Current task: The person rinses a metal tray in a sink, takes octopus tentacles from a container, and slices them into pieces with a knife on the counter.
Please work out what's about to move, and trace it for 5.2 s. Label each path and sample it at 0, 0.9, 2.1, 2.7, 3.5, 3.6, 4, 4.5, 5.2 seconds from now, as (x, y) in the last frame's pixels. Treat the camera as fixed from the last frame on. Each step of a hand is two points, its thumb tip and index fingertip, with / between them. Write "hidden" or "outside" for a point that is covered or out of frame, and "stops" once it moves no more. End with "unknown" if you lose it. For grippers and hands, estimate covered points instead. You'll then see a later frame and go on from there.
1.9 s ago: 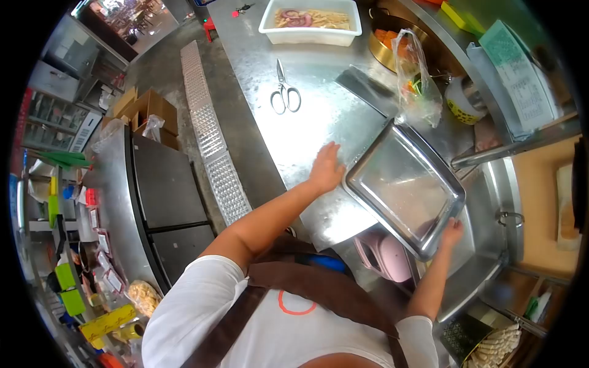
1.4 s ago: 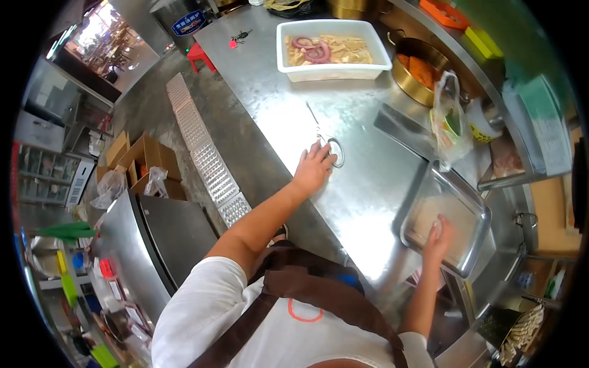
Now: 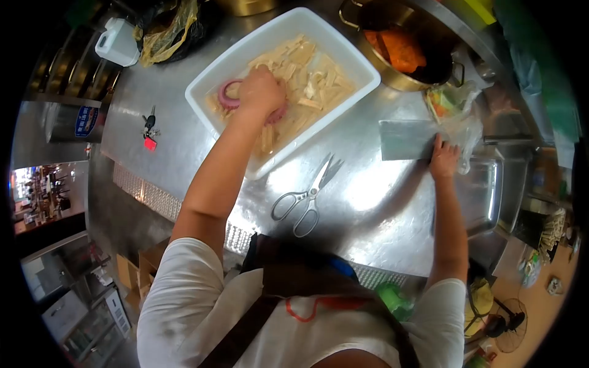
cleaver with wooden handle: (412, 141) (395, 147) (416, 225) (417, 223) (404, 232) (403, 233) (396, 237) (387, 235) (389, 238)
large curled purple octopus tentacle: (272, 110) (276, 89) (352, 123) (372, 222) (393, 226) (395, 227) (396, 227) (392, 223) (393, 223)
left hand: (284, 82)/(269, 75) (285, 102)/(271, 86) (332, 110)/(350, 128) (364, 211)/(365, 193) (385, 222)/(392, 220) (387, 225)/(394, 226) (388, 226)/(394, 226) (383, 224)/(390, 223) (384, 223)/(391, 222)
right hand: (439, 152)/(441, 134) (415, 169)/(415, 165) (419, 263)/(420, 260) (416, 263)/(419, 258) (408, 275)/(411, 269) unknown

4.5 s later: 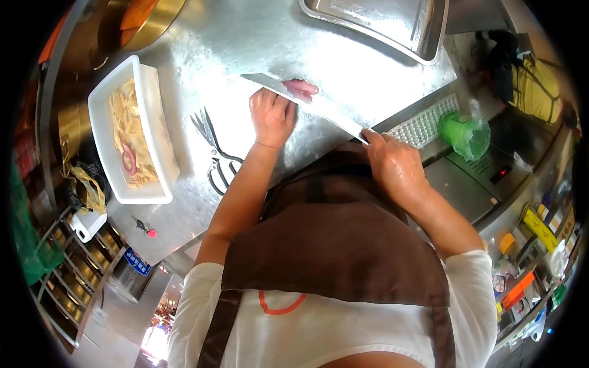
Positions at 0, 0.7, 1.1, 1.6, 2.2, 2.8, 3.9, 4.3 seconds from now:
cleaver with wooden handle: (308, 104) (316, 102) (317, 104) (326, 104) (328, 109) (322, 110) (325, 107) (327, 107)
right hand: (369, 148)/(368, 134) (380, 146)/(377, 132) (379, 148)/(376, 134) (380, 153)/(378, 141) (377, 155)/(377, 144) (382, 159)/(377, 146) (386, 153)/(383, 145) (384, 154)/(382, 144)

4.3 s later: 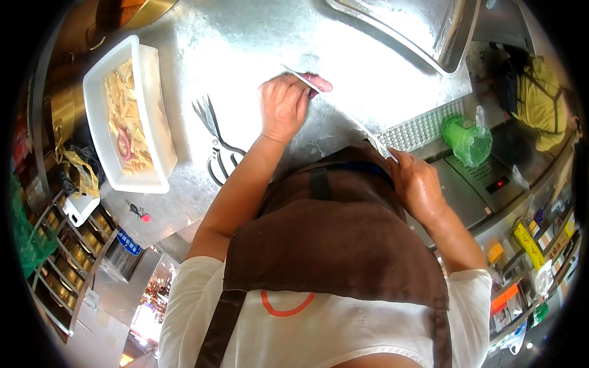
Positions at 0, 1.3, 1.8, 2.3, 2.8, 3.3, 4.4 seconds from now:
cleaver with wooden handle: (341, 108) (339, 109) (338, 107) (337, 106) (337, 104) (324, 92) (332, 70)
left hand: (303, 90)/(306, 88) (304, 94)/(304, 82) (302, 88)/(305, 85) (302, 88)/(306, 85) (302, 92)/(305, 83) (304, 91)/(304, 82) (294, 89)/(294, 80)
right hand: (394, 164)/(393, 154) (399, 165)/(395, 157) (398, 162)/(395, 153) (400, 160)/(397, 153) (401, 158)/(396, 148) (389, 141)/(386, 131) (389, 118)/(393, 113)

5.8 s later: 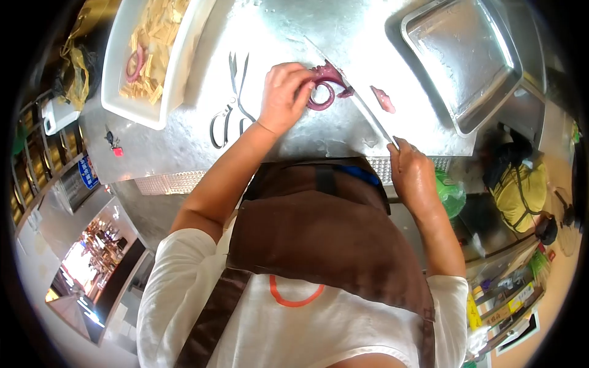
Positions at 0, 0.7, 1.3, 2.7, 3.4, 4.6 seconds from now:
left hand: (308, 82)/(307, 74) (316, 84)/(327, 76) (317, 84)/(330, 75) (323, 83)/(322, 74) (323, 83)/(324, 75) (311, 116)/(309, 110)

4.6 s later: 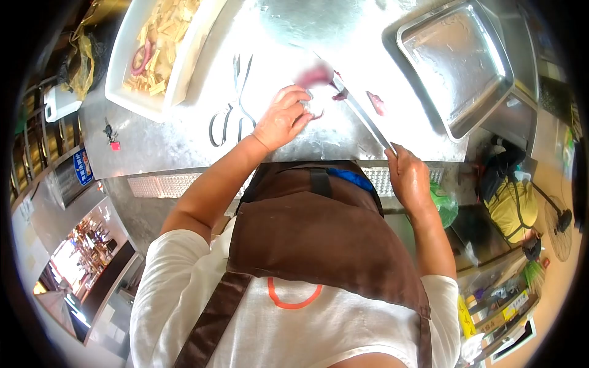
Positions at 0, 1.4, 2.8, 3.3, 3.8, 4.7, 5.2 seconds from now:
cleaver with wooden handle: (351, 100) (367, 107) (356, 122) (358, 115) (348, 94) (356, 103) (381, 130)
large curled purple octopus tentacle: (316, 79) (321, 80) (329, 91) stops
left hand: (309, 118)/(307, 112) (316, 102)/(313, 91) (319, 88)/(328, 84) (321, 88)/(329, 83) (323, 86)/(330, 80) (318, 79)/(324, 74) (319, 83)/(324, 78)
right hand: (390, 152)/(392, 145) (395, 164)/(399, 156) (383, 178)/(387, 172) (387, 172)/(392, 173) (381, 150)/(387, 154) (390, 156)/(395, 158) (406, 184)/(409, 185)

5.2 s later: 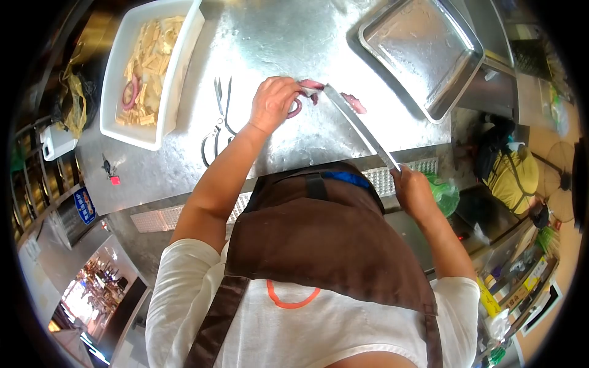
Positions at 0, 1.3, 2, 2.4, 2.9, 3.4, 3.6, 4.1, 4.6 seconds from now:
cleaver with wooden handle: (360, 126) (323, 114) (319, 117) stops
large curled purple octopus tentacle: (303, 96) (296, 107) (289, 105) (300, 108) (302, 110) (302, 108) (296, 107) (285, 107) (292, 110)
left hand: (294, 94)/(297, 88) (291, 110)/(293, 103) (280, 109)/(278, 101) (293, 109)/(295, 104) (294, 109)/(295, 103) (294, 109)/(295, 103) (288, 109)/(287, 100) (268, 109)/(262, 100) (284, 110)/(286, 99)
right hand: (393, 172)/(397, 172) (361, 162)/(364, 156) (356, 163)/(360, 157) (357, 167)/(361, 161) (351, 170)/(356, 167) (350, 169)/(356, 168) (351, 168)/(356, 164) stops

